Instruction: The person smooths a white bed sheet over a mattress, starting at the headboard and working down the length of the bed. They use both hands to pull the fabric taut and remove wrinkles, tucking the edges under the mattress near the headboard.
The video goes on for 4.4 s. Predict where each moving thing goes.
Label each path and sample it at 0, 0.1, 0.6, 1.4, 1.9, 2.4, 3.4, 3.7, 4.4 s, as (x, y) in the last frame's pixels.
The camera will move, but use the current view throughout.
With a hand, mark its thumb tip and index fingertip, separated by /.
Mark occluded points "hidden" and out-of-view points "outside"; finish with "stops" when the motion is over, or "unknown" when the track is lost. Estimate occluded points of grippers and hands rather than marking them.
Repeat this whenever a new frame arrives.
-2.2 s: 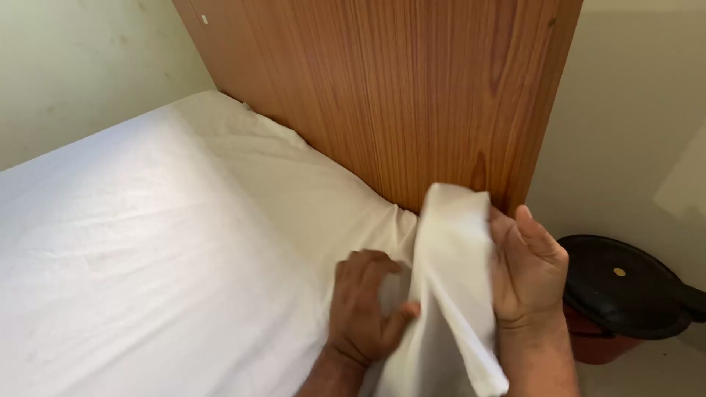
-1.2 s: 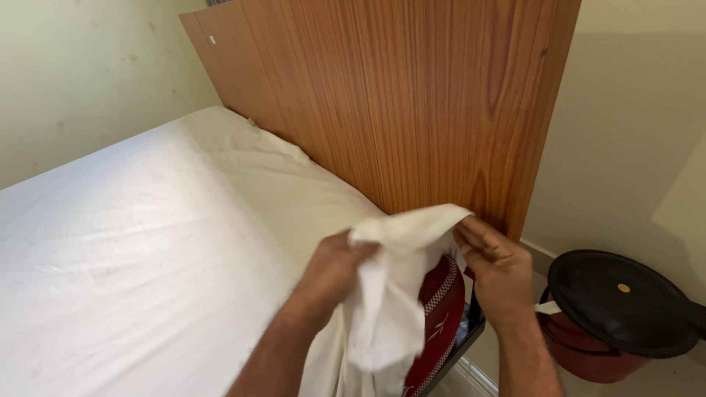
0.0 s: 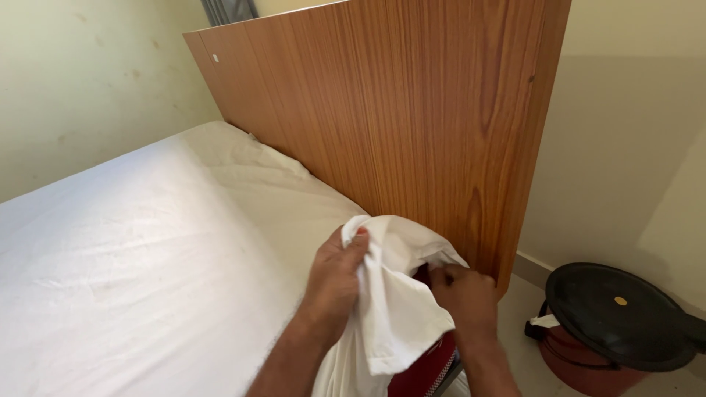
white bed sheet: (188, 270) (184, 272) (208, 278) (192, 268) (205, 238) (230, 230) (174, 269) (161, 275) (133, 274)
left hand: (361, 230)/(381, 230) (377, 231)/(397, 230) (490, 361)/(478, 340) (399, 307)/(365, 284) (368, 294)/(366, 288) (395, 301)/(379, 285) (412, 301)/(377, 276) (290, 250)/(313, 253) (302, 258)/(317, 282)
right hand: (436, 267)/(442, 272) (416, 280)/(407, 274) (470, 256)/(456, 253) (445, 259)/(437, 259) (382, 272)/(389, 280) (405, 239)/(400, 225) (388, 173)/(356, 203) (392, 189)/(378, 202) (426, 283)/(403, 272)

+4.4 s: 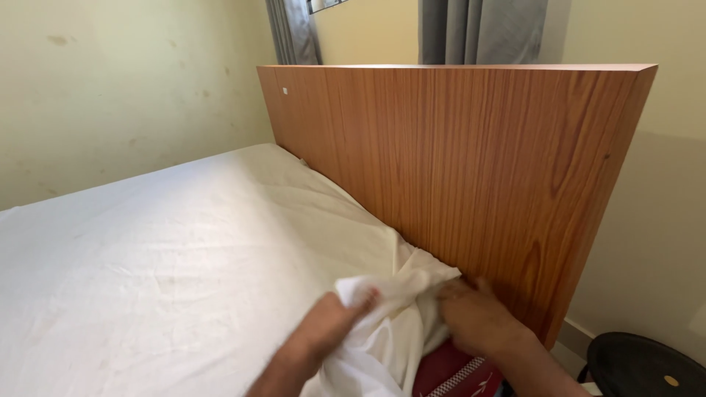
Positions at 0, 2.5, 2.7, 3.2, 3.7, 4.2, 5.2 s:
white bed sheet: (210, 276) (211, 279) (209, 278) (198, 279) (179, 302) (184, 297) (205, 281)
right hand: (467, 324)/(443, 310) (414, 251)/(411, 261) (417, 252)/(414, 262) (429, 253)/(424, 263) (402, 249)/(395, 259) (387, 255)/(382, 258) (445, 245)/(427, 244)

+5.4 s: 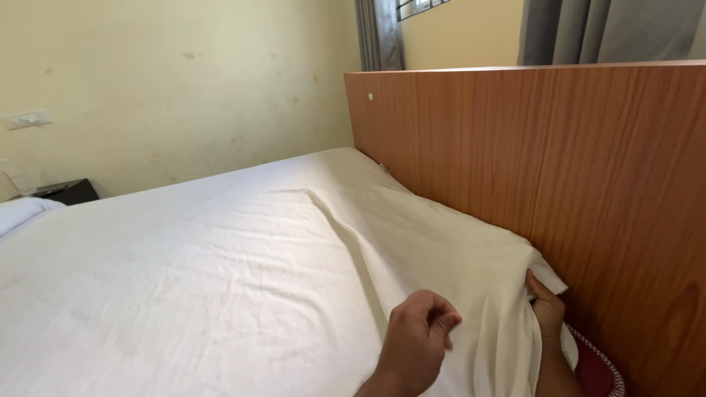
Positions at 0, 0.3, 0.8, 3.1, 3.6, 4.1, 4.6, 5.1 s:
white bed sheet: (281, 276) (276, 278) (268, 279) (233, 286) (244, 283) (252, 294) (222, 312) (210, 341)
left hand: (447, 313)/(441, 319) (361, 346)/(338, 341) (287, 336)/(279, 348) unknown
right hand: (538, 279)/(524, 273) (527, 277)/(520, 272) (503, 301)/(499, 295) (369, 344)/(386, 313) (390, 335)/(405, 314) (379, 315)/(397, 297) (390, 318)/(406, 296) (369, 329)/(379, 311)

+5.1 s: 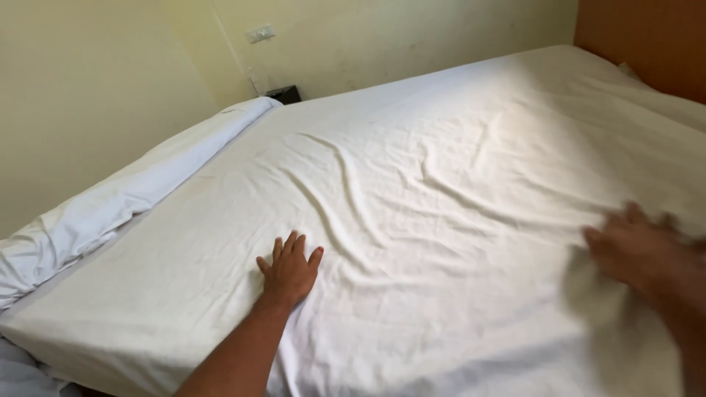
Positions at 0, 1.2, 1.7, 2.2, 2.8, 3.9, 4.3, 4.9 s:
white bed sheet: (386, 226) (378, 211) (366, 189) (366, 210) (419, 236) (424, 192) (457, 163) (494, 134)
left hand: (319, 256)/(299, 241) (293, 259)/(280, 242) (292, 236)/(290, 223) (302, 245)/(292, 227) (330, 292)/(315, 269) (366, 229)/(350, 213) (438, 155)/(428, 144) (468, 146)/(461, 140)
right hand: (570, 249)/(582, 232) (544, 230)/(558, 208) unknown

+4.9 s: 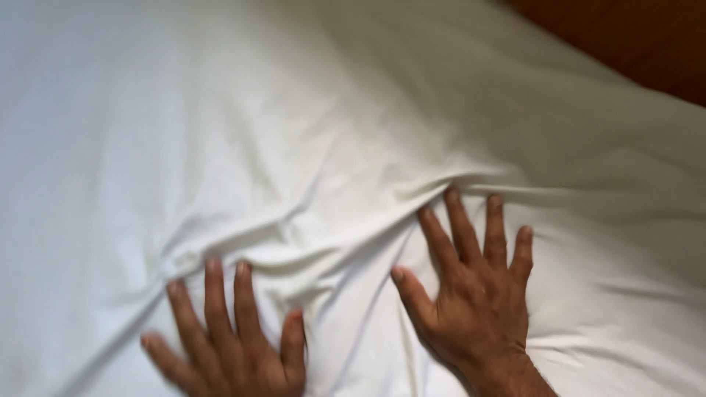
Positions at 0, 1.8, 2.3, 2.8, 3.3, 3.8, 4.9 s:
white bed sheet: (331, 221) (262, 123) (227, 45) (240, 52) (227, 19) (286, 44) (281, 36)
left hand: (294, 304)/(242, 262) (133, 257)/(124, 228) unknown
right hand: (397, 274)/(424, 208) (290, 95)/(338, 71) (244, 41)/(311, 22) (253, 38)/(312, 9) (252, 48)/(311, 28) (256, 38)/(315, 16) (259, 36)/(314, 12)

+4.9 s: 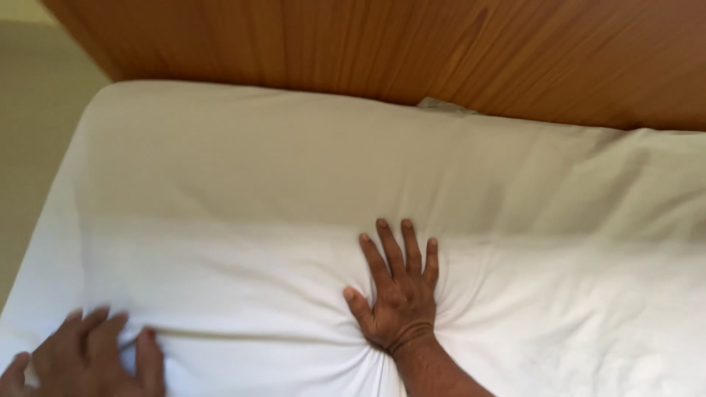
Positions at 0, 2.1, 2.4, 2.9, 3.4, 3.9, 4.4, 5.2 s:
white bed sheet: (331, 254) (654, 260) (701, 269) (650, 234) (638, 221) (623, 216) (606, 193) (645, 200)
right hand: (347, 285)/(365, 236) outside outside outside outside outside outside outside

